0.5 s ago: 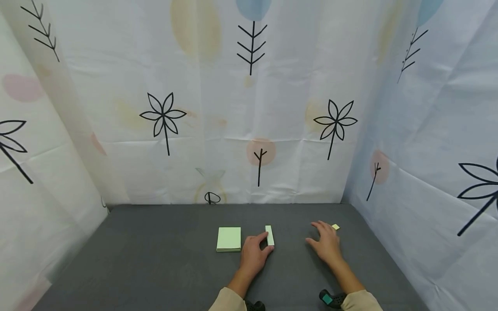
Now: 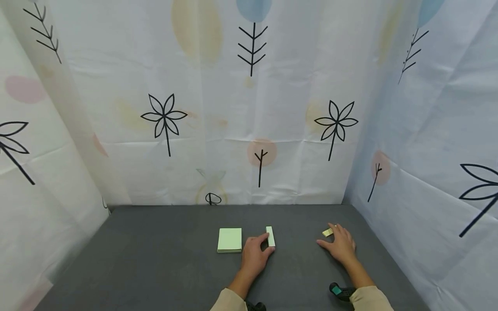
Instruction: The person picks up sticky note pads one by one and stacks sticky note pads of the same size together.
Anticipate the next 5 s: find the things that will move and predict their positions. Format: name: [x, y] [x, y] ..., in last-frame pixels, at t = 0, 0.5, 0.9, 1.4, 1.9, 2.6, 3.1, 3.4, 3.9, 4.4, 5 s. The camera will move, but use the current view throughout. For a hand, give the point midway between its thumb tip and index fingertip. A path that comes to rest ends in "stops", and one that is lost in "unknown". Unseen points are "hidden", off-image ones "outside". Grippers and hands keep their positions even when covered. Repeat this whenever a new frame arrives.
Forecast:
narrow yellow sticky note pad: [331, 231] [331, 231] [328, 231] [316, 229] [301, 231] [301, 231] [301, 231] [301, 231] [302, 231] [301, 231] [297, 231]
right hand: [323, 235] [327, 236] [324, 235] [310, 234] [296, 237] [298, 237] [299, 236] [300, 233] [302, 228] [300, 228] [294, 227]

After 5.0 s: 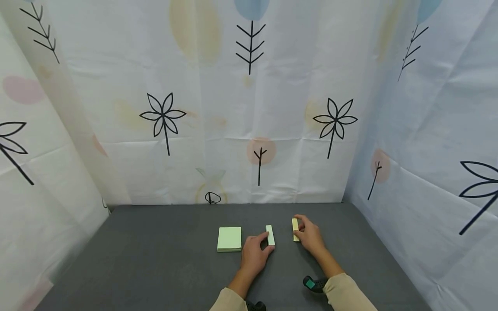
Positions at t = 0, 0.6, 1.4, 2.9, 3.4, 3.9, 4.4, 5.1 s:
narrow yellow sticky note pad: [296, 230] [287, 228] [277, 230] [272, 232] stops
right hand: [294, 226] [285, 223] [275, 225] [271, 227] [268, 229] [268, 230] [269, 228] [278, 236]

